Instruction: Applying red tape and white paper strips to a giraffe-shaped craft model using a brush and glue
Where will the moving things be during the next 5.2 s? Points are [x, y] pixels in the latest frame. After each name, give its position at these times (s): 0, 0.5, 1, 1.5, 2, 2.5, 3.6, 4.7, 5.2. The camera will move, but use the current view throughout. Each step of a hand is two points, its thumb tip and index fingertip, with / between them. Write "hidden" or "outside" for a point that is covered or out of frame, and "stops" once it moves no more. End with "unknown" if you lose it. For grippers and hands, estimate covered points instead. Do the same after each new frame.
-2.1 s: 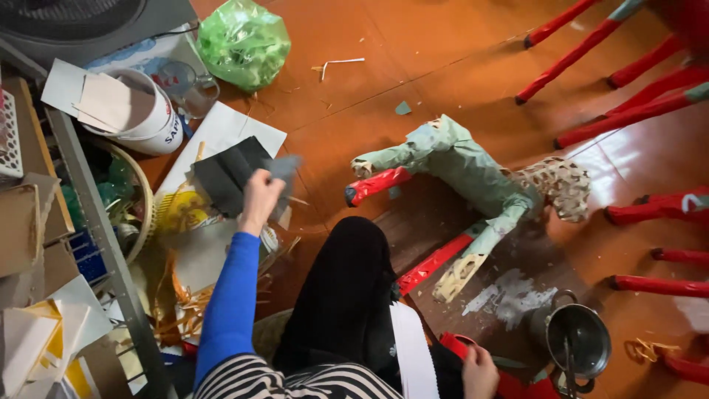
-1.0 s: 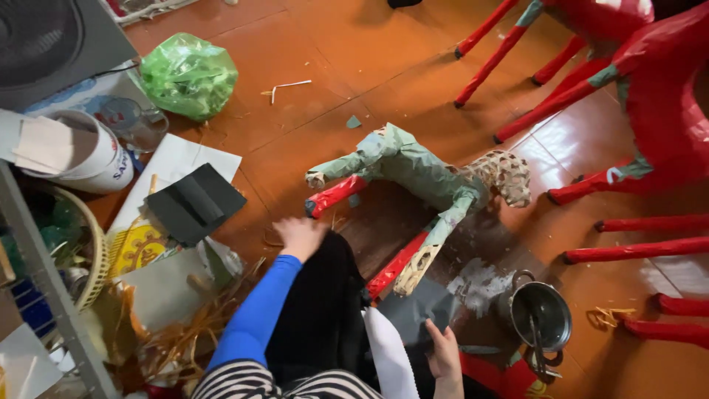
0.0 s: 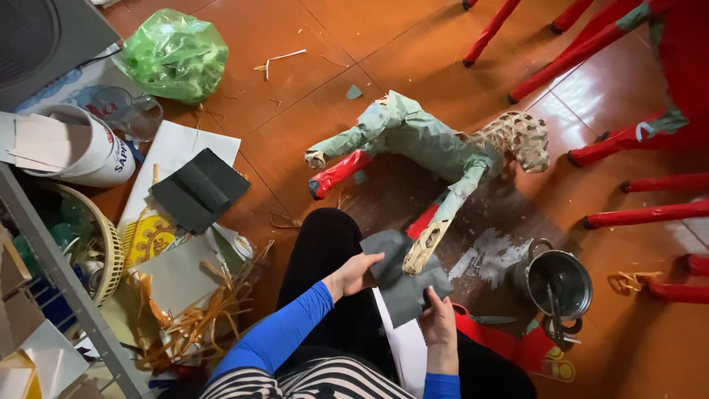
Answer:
giraffe-shaped craft model: [434, 144] [434, 144] [434, 144] [434, 144] [434, 144] [428, 157] [434, 157] [436, 165] [434, 169]
black paper sheet: [405, 277] [407, 263] [412, 265] [420, 251] [418, 257] [413, 262] [419, 287] [408, 280] [419, 268]
left hand: [381, 257]/[392, 259] [391, 256]/[383, 236] [387, 261]/[389, 264] [388, 244]/[405, 276] [414, 272]/[403, 258] [422, 258]/[400, 236] [434, 268]/[428, 239] [446, 281]/[429, 252] [440, 269]/[425, 246]
right hand: [431, 290]/[430, 286] [422, 285]/[426, 284] [450, 304]/[452, 303] [429, 284]/[428, 280] [422, 262]/[425, 265] [422, 261]/[422, 260] [446, 326]/[452, 309] [424, 276]/[432, 274] [428, 276]/[443, 255]

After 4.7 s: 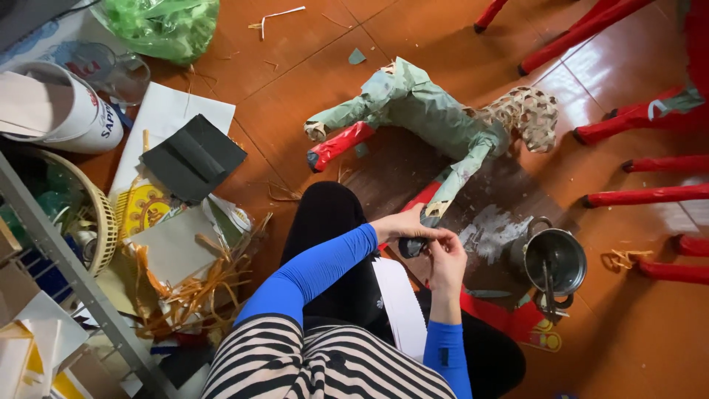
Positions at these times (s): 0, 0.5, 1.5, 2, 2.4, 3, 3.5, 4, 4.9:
giraffe-shaped craft model: [445, 120] [449, 124] [444, 124] [460, 115] [467, 116] [467, 111] [481, 127] stops
black paper sheet: [415, 238] [424, 227] [420, 224] [419, 229] [429, 233] [426, 226] [449, 233] stops
red tape strip with white backing: hidden hidden [398, 283] [459, 306] [519, 291] [505, 278] [497, 275] [488, 279] [480, 281]
left hand: [451, 239]/[433, 211] [444, 228]/[429, 204] [430, 228]/[424, 199] [427, 230]/[425, 205] [431, 229]/[422, 203] [429, 227]/[424, 202] [430, 180]/[428, 184] [427, 214]/[424, 214] [417, 221]/[424, 209]
right hand: [429, 234]/[437, 232] [433, 234]/[450, 214] [393, 283]/[415, 266] [485, 284]/[487, 278] [554, 253]/[566, 253] [529, 250]/[531, 232] [428, 226]/[438, 207] [431, 250]/[427, 243] [426, 238]/[427, 238]

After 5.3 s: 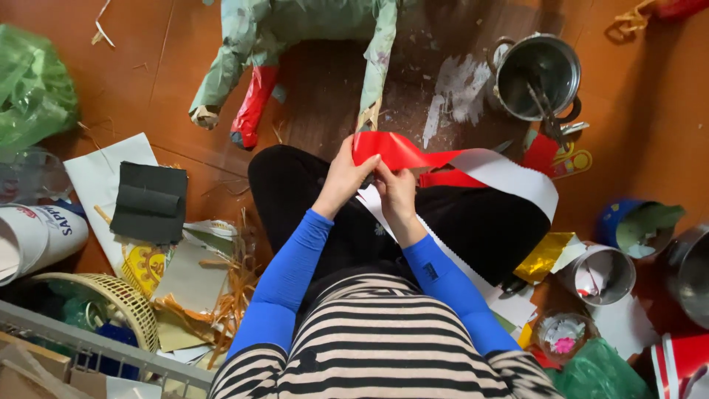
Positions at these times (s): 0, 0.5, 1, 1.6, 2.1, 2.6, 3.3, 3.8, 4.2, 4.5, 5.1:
giraffe-shaped craft model: [323, 19] [320, 4] [308, 5] [306, 0] outside outside outside outside outside outside [302, 0]
black paper sheet: [358, 178] [360, 181] [362, 183] hidden hidden [348, 173] [339, 165] [338, 169] [338, 172] [342, 176] [340, 191]
red tape strip with white backing: [454, 161] [461, 157] [406, 102] [409, 37] [417, 114] [415, 100] [367, 89] [415, 61] [426, 92] [397, 100] [316, 53]
left hand: [386, 158]/[361, 134] [392, 153]/[371, 137] [372, 160]/[345, 130] [442, 109]/[469, 78] [374, 132]/[351, 110] [368, 142]/[351, 118] [362, 113]/[324, 76] [407, 103]/[417, 54] [374, 111]/[349, 87] [371, 121]/[350, 88] [345, 51]/outside
right hand: [377, 155]/[379, 158] [377, 116]/[360, 136] [367, 130]/[365, 135] [360, 136]/[389, 128] [376, 132]/[371, 151] [400, 106]/[389, 116] [352, 91]/[351, 98] [364, 99]/[381, 102] [378, 110]/[373, 126] [348, 76]/[349, 86] [359, 87]/[362, 79]

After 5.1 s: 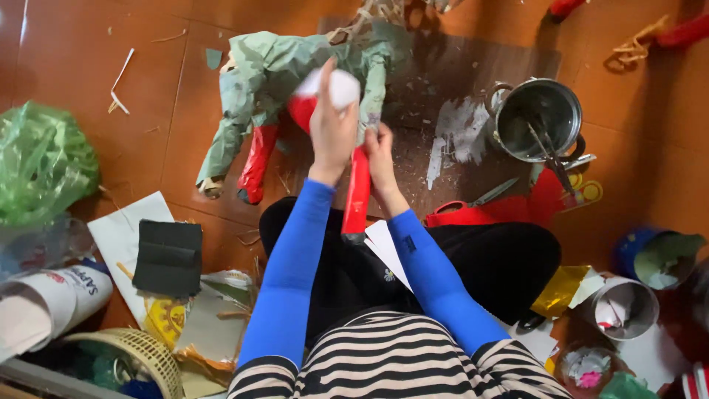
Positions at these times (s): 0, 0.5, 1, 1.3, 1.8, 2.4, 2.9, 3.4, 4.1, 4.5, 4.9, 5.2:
giraffe-shaped craft model: [312, 61] [312, 56] [309, 60] [304, 56] [304, 44] [305, 45] [299, 43] [312, 48] [300, 47] [301, 42] [304, 45] [298, 50]
black paper sheet: [353, 237] [346, 228] [345, 232] [339, 237] [340, 222] [346, 221] [341, 224] [352, 228] [343, 215] [345, 210] [351, 212] [350, 218]
red tape strip with white backing: [327, 105] [413, 117] [353, 151] [352, 137] [354, 135] [358, 136] [350, 150] [361, 156] [350, 146] [353, 141] [358, 140] [355, 146]
glue brush: [549, 155] [549, 155] [549, 155] [549, 155] [549, 155] [549, 155] [549, 155] [549, 155] [544, 113] [534, 111] [488, 133] [447, 147]
left hand: [354, 103]/[328, 61] [387, 137]/[352, 107] [377, 152]/[348, 109] [375, 142]/[338, 96] [401, 91]/[387, 36] [378, 104]/[359, 92] [378, 103]/[356, 83] [363, 82]/[362, 70] [353, 74]/[344, 72] [355, 67]/[351, 62] [359, 61]/[360, 56] [347, 65]/[350, 59]
right hand: [368, 132]/[371, 123] [382, 130]/[382, 147] [360, 88]/[350, 104] [359, 89]/[347, 97] [376, 99]/[373, 101] [394, 100]/[413, 99] [354, 73]/[359, 83] [367, 75]/[369, 73] [542, 125]/[542, 127] [534, 144]/[536, 125] [485, 159]/[477, 153] [454, 153]/[451, 143]

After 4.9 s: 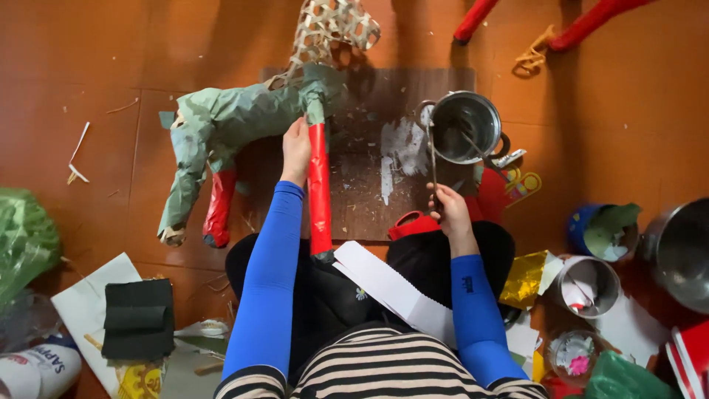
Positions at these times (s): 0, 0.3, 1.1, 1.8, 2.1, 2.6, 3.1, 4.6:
red tape strip with white backing: [319, 188] [320, 194] [326, 195] [328, 199] [325, 207] [322, 204] [312, 198] [316, 176]
glue brush: [432, 164] [397, 183] [306, 165] [408, 158] [436, 158] [428, 180] stops
left hand: [308, 121]/[309, 117] [299, 125]/[302, 120] [277, 131]/[303, 124] [325, 143]/[309, 115] [314, 130]/[295, 108] [321, 137]/[311, 118] [302, 119]/[296, 98] [157, 212]/[166, 212]
right hand: [438, 188]/[430, 183] [408, 187]/[404, 178] [326, 198]/[319, 172] [419, 169]/[417, 149] [445, 174]/[448, 167] [369, 201]/[367, 171] [304, 212]/[285, 216] [322, 217]/[322, 225]

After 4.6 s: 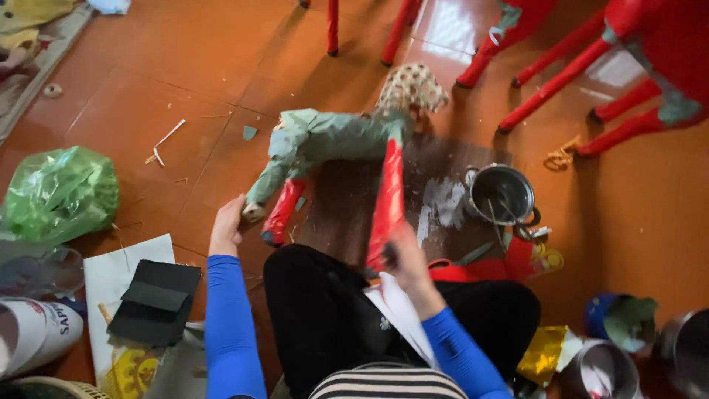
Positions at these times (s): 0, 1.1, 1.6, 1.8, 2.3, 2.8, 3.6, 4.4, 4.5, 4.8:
giraffe-shaped craft model: [343, 137] [387, 135] stops
black paper sheet: [388, 255] [518, 220] stops
red tape strip with white backing: [391, 194] [475, 169] stops
black paper sheet: [155, 303] [155, 303] [155, 303] [149, 305] [136, 303] [266, 332] [310, 307] [340, 284] [336, 283] [340, 264]
left hand: [243, 187]/[244, 191] [222, 300]/[226, 301] [183, 288]/[172, 277] [177, 288]/[173, 290] [105, 296]/[104, 300] [229, 288]/[234, 286] [269, 293]/[270, 285] [276, 290]/[290, 270] [313, 291]/[309, 265] [331, 271]/[311, 253]
right hand: [395, 224]/[391, 232] [503, 244]/[500, 235] [492, 243]/[485, 241] [502, 238]/[490, 238] [475, 248]/[467, 244] outside [324, 306]/[337, 276] [339, 282]/[343, 286] [345, 281]/[348, 285] [353, 276]/[354, 278]

